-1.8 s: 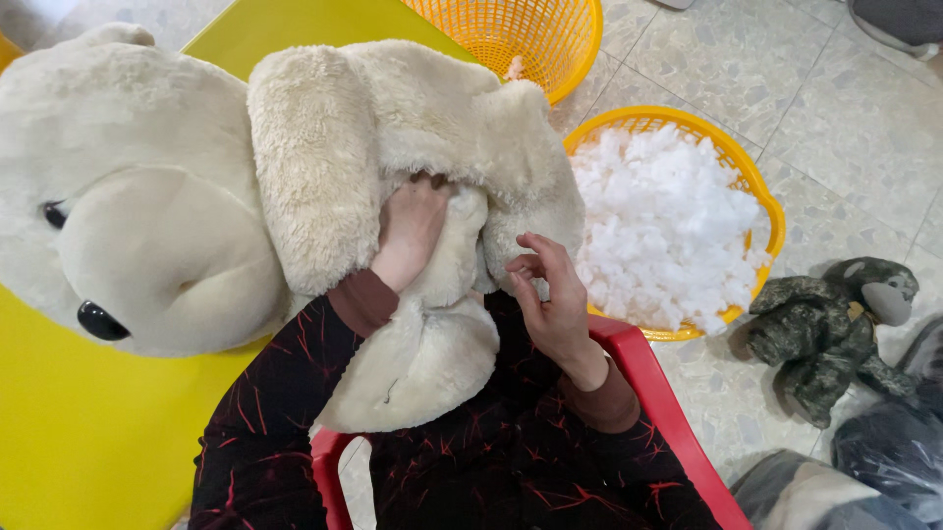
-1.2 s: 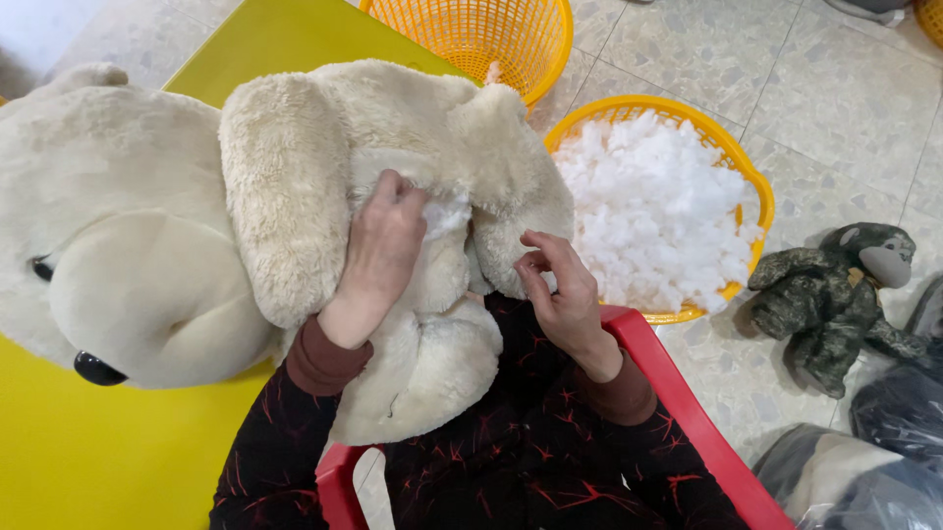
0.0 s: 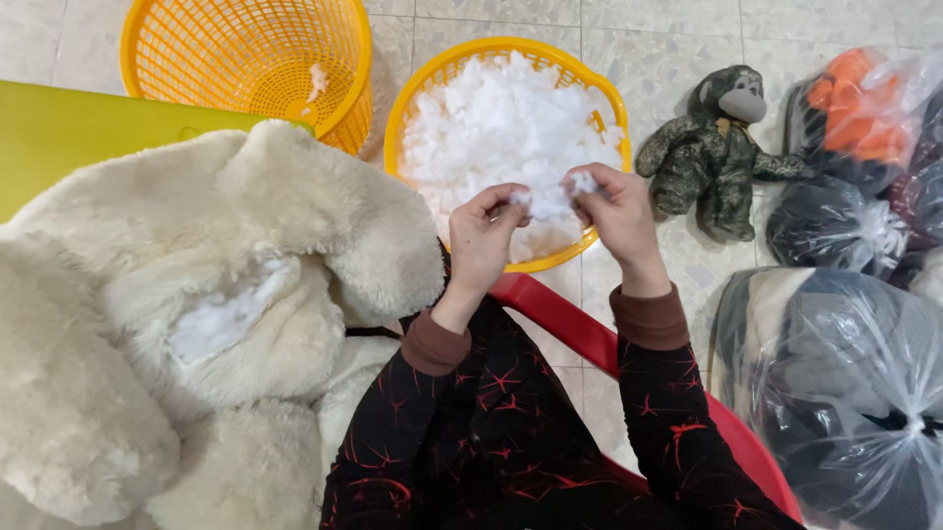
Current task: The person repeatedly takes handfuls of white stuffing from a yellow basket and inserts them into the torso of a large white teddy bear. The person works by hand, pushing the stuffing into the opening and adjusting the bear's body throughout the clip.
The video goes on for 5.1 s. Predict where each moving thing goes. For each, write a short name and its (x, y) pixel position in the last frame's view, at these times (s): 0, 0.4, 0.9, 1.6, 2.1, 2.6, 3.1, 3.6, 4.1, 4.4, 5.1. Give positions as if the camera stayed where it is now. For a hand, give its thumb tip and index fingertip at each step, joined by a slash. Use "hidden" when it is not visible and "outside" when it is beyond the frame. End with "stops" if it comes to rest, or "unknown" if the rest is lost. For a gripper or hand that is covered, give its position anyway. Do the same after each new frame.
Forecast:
large white teddy bear: (74, 368) (74, 368) (74, 368) (121, 391) (128, 389) (82, 407) (82, 407) (120, 393) (111, 346) stops
clump of white stuffing: (548, 194) (526, 185) hidden hidden hidden hidden hidden hidden hidden hidden hidden
clump of white stuffing: hidden hidden hidden hidden (289, 280) (204, 316) (167, 319) (204, 312) (520, 201) (485, 192) (524, 194)
left hand: (520, 205)/(527, 191) (521, 188)/(528, 173) (513, 175)/(492, 130) (269, 289)/(280, 259) (258, 300)/(258, 271) (178, 371)/(183, 312) (139, 376)/(122, 331) (223, 329)/(167, 317) (508, 191)/(497, 166) (503, 181)/(495, 173) (524, 192)/(523, 171)
right hand: (581, 198)/(570, 190) (594, 181)/(632, 136) (597, 188)/(625, 154) (531, 220)/(543, 174) (535, 225)/(545, 181) (534, 227)/(538, 187) (366, 323)/(336, 285) (304, 320)/(269, 309) (541, 189)/(541, 178) (623, 160)/(619, 162) (535, 203)/(548, 161)

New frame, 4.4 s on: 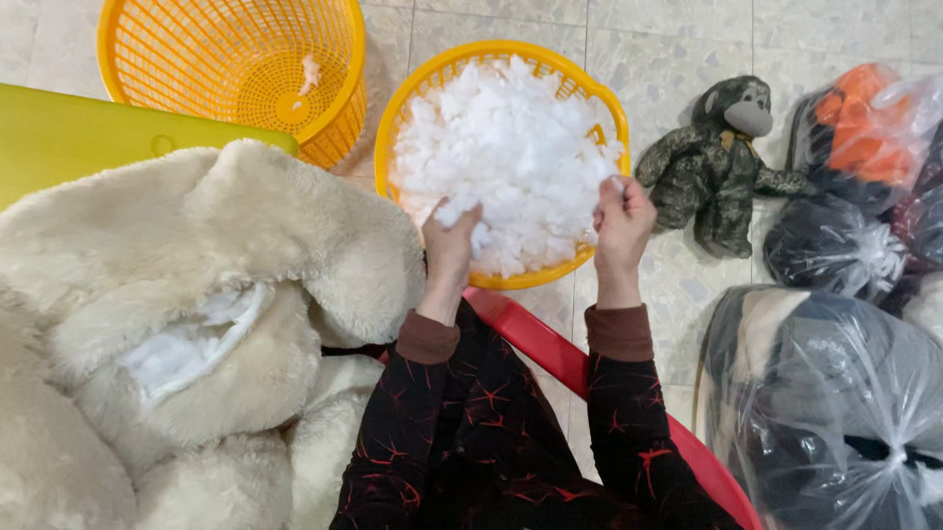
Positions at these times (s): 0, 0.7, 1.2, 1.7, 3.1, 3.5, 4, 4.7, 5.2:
clump of white stuffing: (460, 215) (497, 226) (445, 251) (492, 233) (555, 217) (527, 222) hidden hidden hidden
left hand: (478, 205)/(470, 196) (497, 223)/(497, 200) (439, 223)/(447, 212) (493, 235)/(473, 208) (487, 178)/(457, 145) (504, 183)/(507, 180) (491, 161)/(483, 135) (493, 175)/(469, 125) (361, 362)/(344, 322)
right hand: (601, 186)/(596, 187) (507, 238)/(521, 195) (550, 166)/(563, 146) (499, 250)/(494, 225) (539, 210)/(541, 208) (514, 224)/(521, 215) (542, 222)/(554, 195) (576, 202)/(596, 190) (569, 186)/(629, 151)

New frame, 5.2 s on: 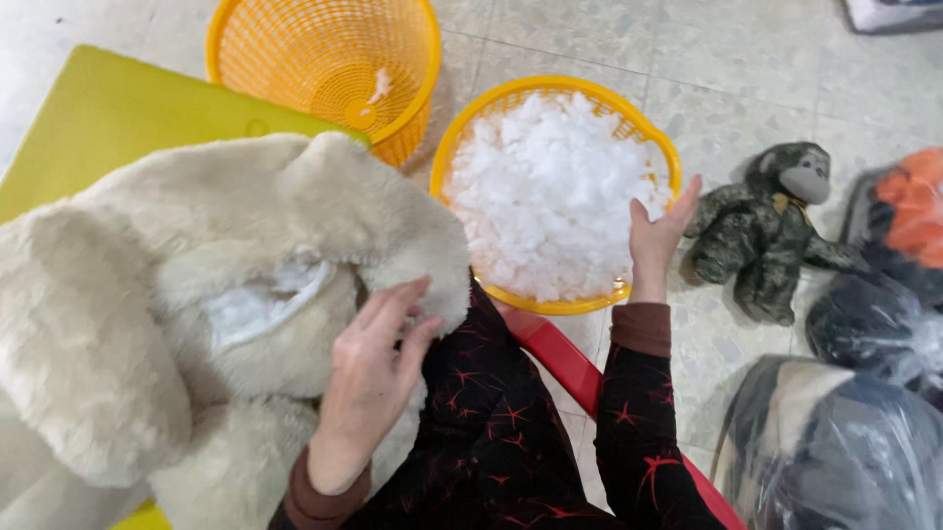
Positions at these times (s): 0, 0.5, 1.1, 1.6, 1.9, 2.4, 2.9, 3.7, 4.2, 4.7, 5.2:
large white teddy bear: (111, 353) (115, 377) (116, 375) (128, 371) (131, 361) (159, 351) (109, 338) stops
clump of white stuffing: hidden hidden (240, 303) (160, 335) (147, 300) (151, 357) (489, 253) (524, 244) (601, 235) (570, 226) (583, 240)
left hand: (432, 317)/(423, 277) (270, 310)/(271, 293) (254, 328)/(252, 309) (184, 356)/(174, 326) (215, 330)/(197, 308) (168, 347)/(144, 325) (471, 241)/(486, 222) (494, 236)/(513, 220) (498, 175)/(501, 182) (566, 202)/(572, 197) (575, 226)/(574, 192)
right hand: (632, 199)/(700, 172) (386, 298)/(391, 255) (319, 321)/(290, 287) (268, 338)/(236, 276) (276, 315)/(237, 295) (280, 304)/(272, 295) (501, 256)/(502, 223) (546, 264)/(557, 208) (587, 228)/(589, 222) (557, 234)/(558, 239) (559, 237)/(562, 234)

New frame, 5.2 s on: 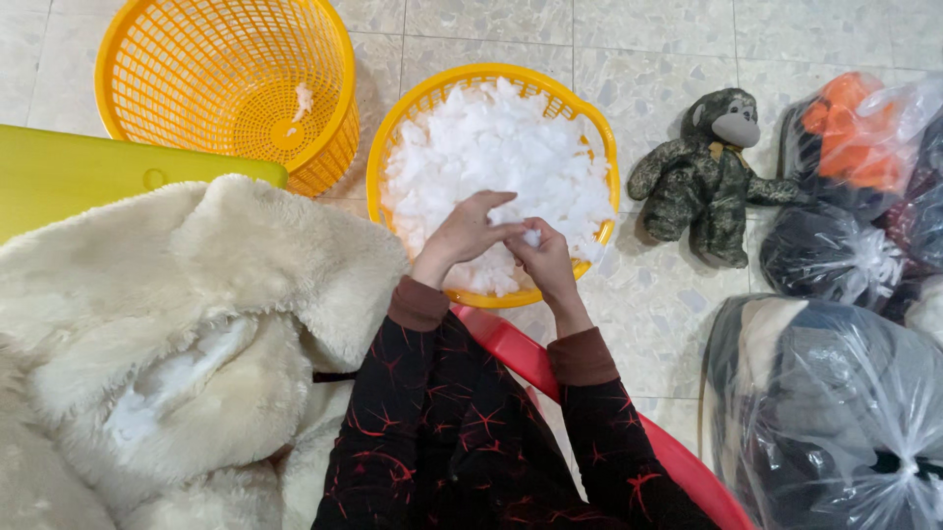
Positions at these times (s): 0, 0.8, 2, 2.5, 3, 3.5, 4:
large white teddy bear: (32, 427) (32, 427) (68, 458) outside (66, 475) (51, 473) (42, 426)
clump of white stuffing: hidden hidden hidden (102, 405) (90, 393) (224, 353) (450, 273)
left hand: (518, 225)/(511, 190) (476, 300)/(450, 239) (227, 360)/(210, 350) (91, 424)/(62, 404) (74, 437)/(48, 402) (205, 406)/(152, 394) (462, 272)/(450, 249)
right hand: (507, 236)/(509, 232) (545, 230)/(600, 187) (548, 224)/(594, 182) (525, 230)/(563, 185) (186, 376)/(176, 363) (297, 343)/(270, 332) (484, 264)/(477, 248)

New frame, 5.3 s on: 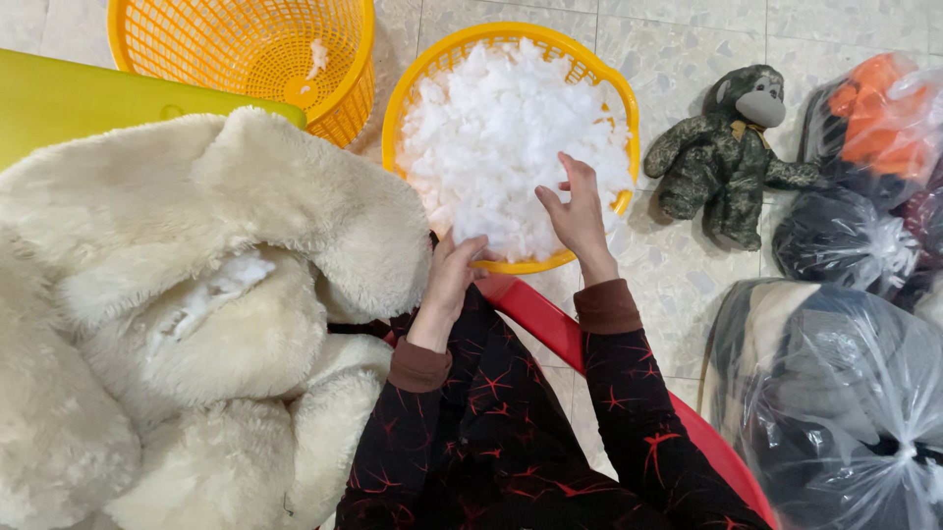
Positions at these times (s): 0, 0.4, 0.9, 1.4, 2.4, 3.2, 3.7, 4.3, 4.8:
large white teddy bear: (59, 353) (59, 353) (59, 353) (59, 353) (77, 380) stops
clump of white stuffing: (471, 253) (481, 256) (493, 217) hidden hidden hidden hidden hidden hidden
clump of white stuffing: hidden hidden hidden hidden hidden (168, 273) (509, 217) (493, 250) (479, 250)
left hand: (479, 238)/(480, 221) (484, 239)/(497, 244) (486, 215)/(497, 196) (461, 162)/(467, 142) (273, 290)/(274, 282) (186, 291)/(157, 267) (511, 214)/(505, 202) (503, 226)/(485, 204) (487, 233)/(485, 228)
right hand: (538, 192)/(553, 154) (539, 188)/(538, 184) (511, 218)/(502, 189) (579, 184)/(586, 175) (549, 209)/(573, 171) (561, 200)/(574, 174) (529, 214)/(519, 188) (558, 188)/(571, 148) (581, 168)/(581, 163)

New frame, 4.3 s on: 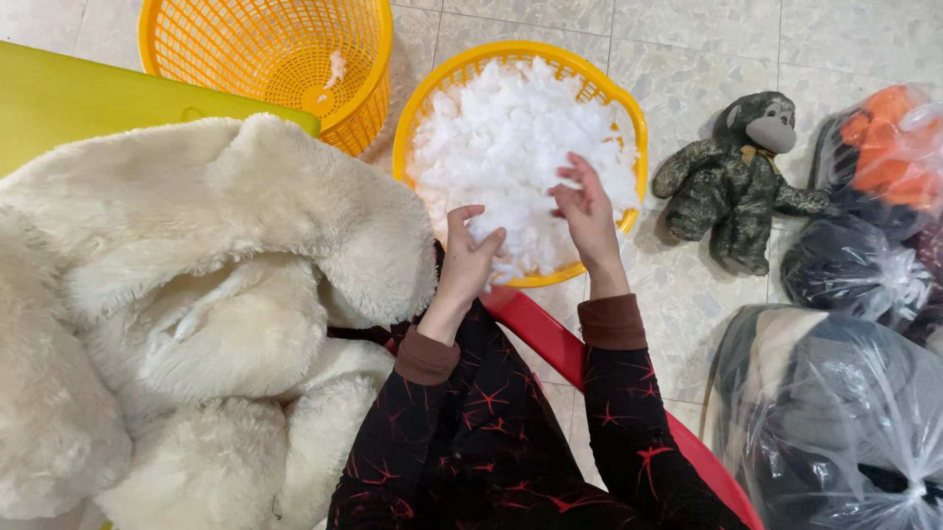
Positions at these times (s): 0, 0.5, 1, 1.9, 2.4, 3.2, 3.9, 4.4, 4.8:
large white teddy bear: (62, 361) (62, 361) (62, 361) (62, 361) (62, 361) (92, 367) (72, 360) (84, 355) (86, 360)
clump of white stuffing: (491, 253) (477, 253) (509, 238) (527, 187) hidden hidden hidden hidden hidden
left hand: (500, 230)/(484, 208) (485, 236)/(483, 232) (495, 236)/(503, 218) (525, 176)/(521, 161) (534, 201)/(493, 134) (228, 363)/(228, 354) (238, 342)/(199, 303) (251, 344)/(164, 290) (262, 347)/(166, 293)
right hand: (556, 195)/(571, 156) (580, 176)/(581, 171) (527, 204)/(524, 207) (533, 212)/(534, 209) (548, 212)/(603, 157) (231, 307)/(214, 299) (239, 288)/(251, 285) (246, 300)/(248, 295) (230, 315)/(221, 309)

